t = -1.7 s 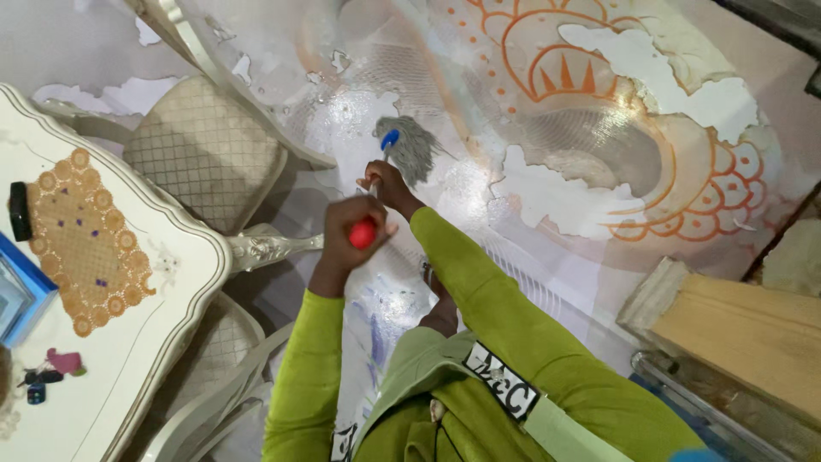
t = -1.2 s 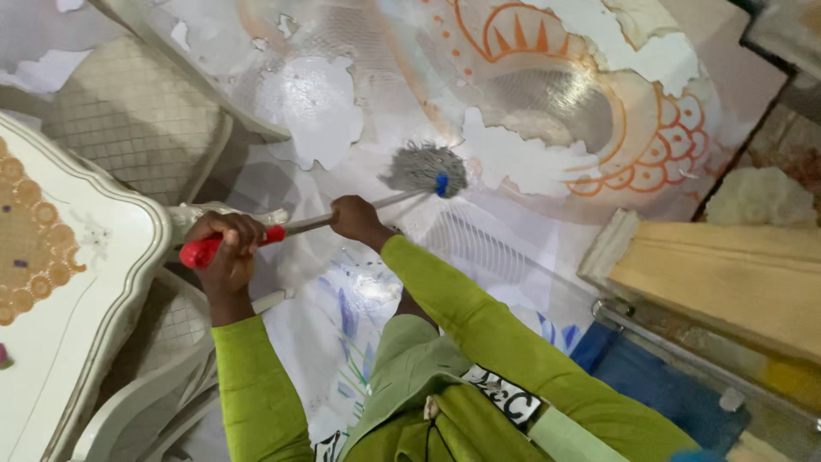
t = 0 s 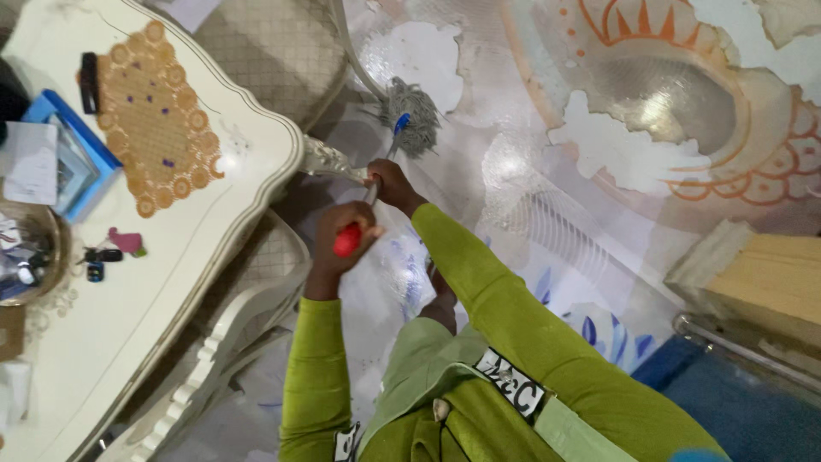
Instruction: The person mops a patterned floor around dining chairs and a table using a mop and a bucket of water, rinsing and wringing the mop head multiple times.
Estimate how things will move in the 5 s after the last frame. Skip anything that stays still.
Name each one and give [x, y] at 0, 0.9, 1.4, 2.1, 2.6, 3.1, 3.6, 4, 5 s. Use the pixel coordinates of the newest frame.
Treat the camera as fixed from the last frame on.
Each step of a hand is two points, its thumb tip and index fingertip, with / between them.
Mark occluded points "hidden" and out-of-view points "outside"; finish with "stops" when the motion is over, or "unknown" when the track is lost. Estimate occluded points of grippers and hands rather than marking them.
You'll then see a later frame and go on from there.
string mop with red grip: [389, 154] [561, 273] [395, 193] [608, 390] [407, 308] [341, 303] [488, 396] [468, 393] [448, 349]
left hand: [385, 229]/[363, 232] [482, 246]/[471, 245] [393, 278]/[373, 273] [542, 378]/[531, 376] [306, 329]/[292, 335] [318, 395]/[295, 389] [451, 400]/[442, 399] [394, 385]/[386, 384] [512, 401]/[505, 390]
right hand: [364, 183]/[375, 180] [511, 253]/[515, 255] [376, 207]/[387, 203] [556, 349]/[561, 353] [382, 281]/[385, 284] [338, 283]/[348, 284] [483, 366]/[491, 371] [441, 337]/[449, 343] outside/[539, 442]

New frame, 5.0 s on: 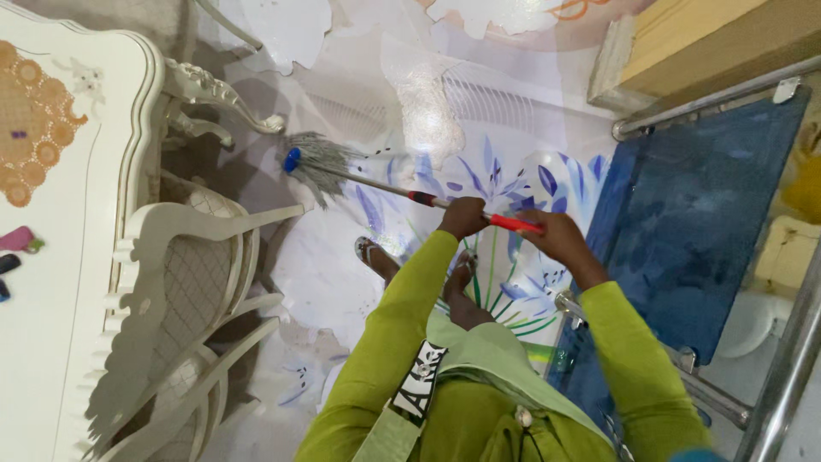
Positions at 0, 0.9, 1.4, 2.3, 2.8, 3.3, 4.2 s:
string mop with red grip: [400, 191] [345, 165] [286, 175] [334, 199] [487, 207] [387, 271] [320, 304]
left hand: [486, 218]/[476, 213] [439, 170]/[434, 167] [368, 187]/[364, 186] [412, 215]/[409, 213] [596, 216]/[584, 212] [469, 278]/[466, 276] [378, 317]/[374, 313]
right hand: [515, 233]/[516, 215] [469, 177]/[463, 162] [393, 203]/[388, 189] [446, 231]/[444, 217] [670, 221]/[654, 204] [515, 295]/[510, 283] [408, 352]/[407, 336]

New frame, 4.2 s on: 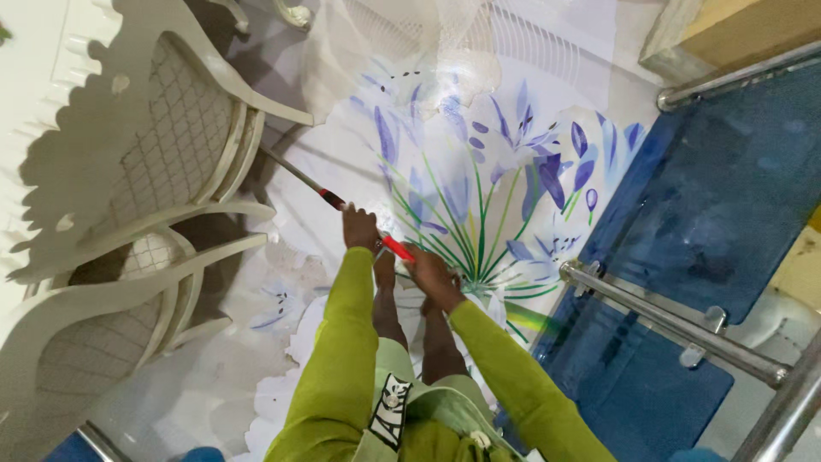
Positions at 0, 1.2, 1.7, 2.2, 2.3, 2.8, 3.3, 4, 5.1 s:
string mop with red grip: [321, 191] [425, 185] [308, 179] [416, 192] [437, 197] [283, 183] [440, 189] [350, 156] [550, 231]
left hand: [381, 224]/[377, 219] [513, 206]/[508, 200] [360, 196]/[358, 199] [497, 222]/[492, 218] [518, 227]/[512, 223] [326, 204]/[323, 206] [518, 219]/[515, 220] [408, 138]/[400, 128] [489, 247]/[476, 243]
right hand: [409, 262]/[410, 246] [571, 232]/[565, 216] [394, 232]/[390, 222] [550, 245]/[545, 232] [583, 249]/[578, 232] [363, 238]/[362, 224] [583, 256]/[580, 241] [398, 170]/[396, 129] [505, 212]/[515, 220]

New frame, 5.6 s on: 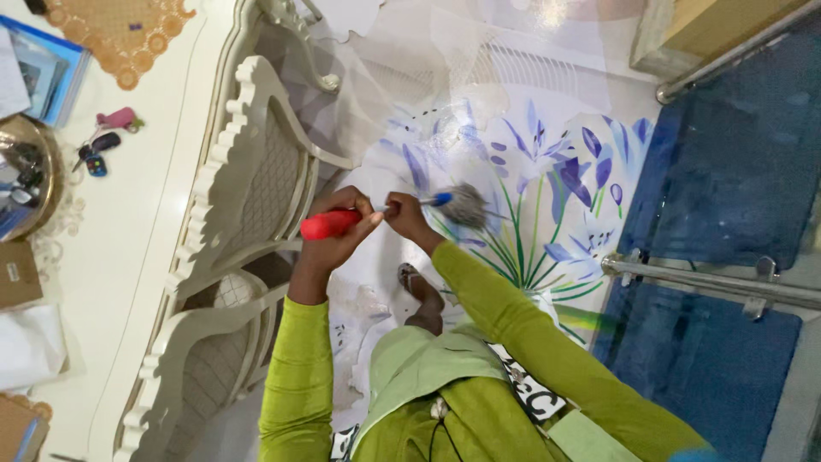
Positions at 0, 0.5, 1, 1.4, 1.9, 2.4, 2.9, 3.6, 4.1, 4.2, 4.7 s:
string mop with red grip: [417, 203] [381, 280] [531, 341] [356, 349] [296, 378] [461, 394] [419, 418] outside outside outside outside
left hand: [380, 216]/[364, 221] [353, 324]/[330, 328] [496, 371]/[484, 367] [307, 407]/[291, 414] outside [427, 433]/[413, 433] outside outside outside outside outside
right hand: [389, 210]/[393, 209] [383, 269]/[386, 267] [521, 316]/[525, 319] [370, 318]/[370, 318] [296, 354]/[303, 347] [459, 367]/[464, 366] [418, 383]/[427, 383] [300, 441]/[305, 431] outside outside [379, 451]/[385, 444]

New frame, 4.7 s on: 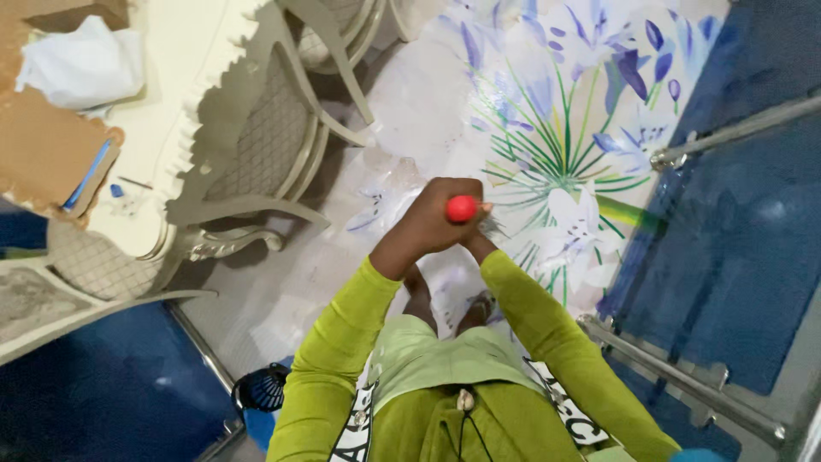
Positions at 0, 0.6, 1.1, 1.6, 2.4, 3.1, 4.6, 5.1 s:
string mop with red grip: [463, 209] [408, 196] [455, 188] [401, 177] [384, 198] [364, 196] [458, 157] [385, 203]
left hand: [488, 215]/[469, 216] [496, 228]/[492, 224] [524, 223]/[519, 220] [456, 211]/[452, 203] [433, 224]/[428, 223] [417, 218]/[408, 216] [536, 152]/[525, 151] [410, 223]/[384, 219]
right hand: [432, 213]/[438, 211] [504, 236]/[505, 229] [553, 249]/[558, 241] [484, 240]/[482, 220] [466, 256]/[464, 241] [444, 223]/[444, 218] [590, 133]/[575, 123] [374, 209]/[379, 205]

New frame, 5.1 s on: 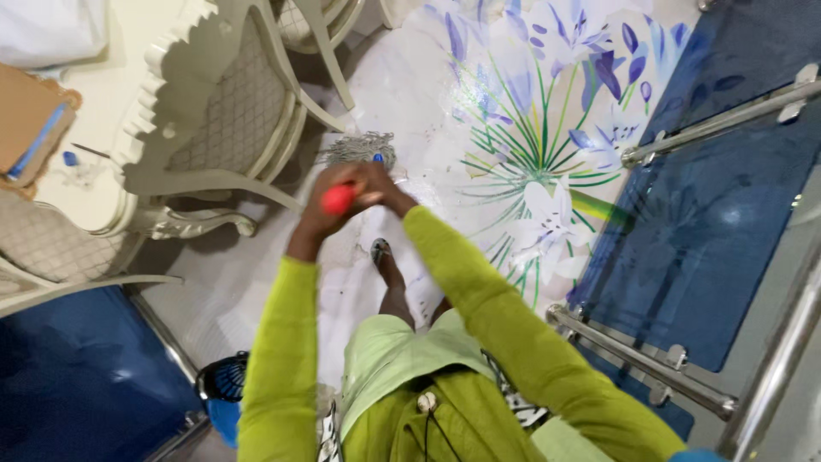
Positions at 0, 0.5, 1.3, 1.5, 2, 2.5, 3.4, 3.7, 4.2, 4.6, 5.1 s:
string mop with red grip: [359, 177] [453, 250] [248, 272] [254, 294] [363, 350] [366, 365] [225, 422] [369, 428] [260, 436] [107, 452] outside
left hand: [384, 194]/[357, 189] [428, 252]/[419, 252] [234, 317]/[210, 318] [267, 362]/[246, 352] [336, 382]/[329, 378] [294, 400]/[290, 402] outside [323, 454]/[321, 456] outside outside outside
right hand: [349, 186]/[354, 183] [449, 248]/[454, 248] [259, 269]/[270, 263] [260, 285]/[272, 281] [367, 333]/[380, 337] [351, 339]/[361, 347] [241, 391]/[253, 389] [369, 411]/[379, 409] [275, 406]/[284, 409] [130, 427]/[142, 421] [191, 460]/[199, 450]

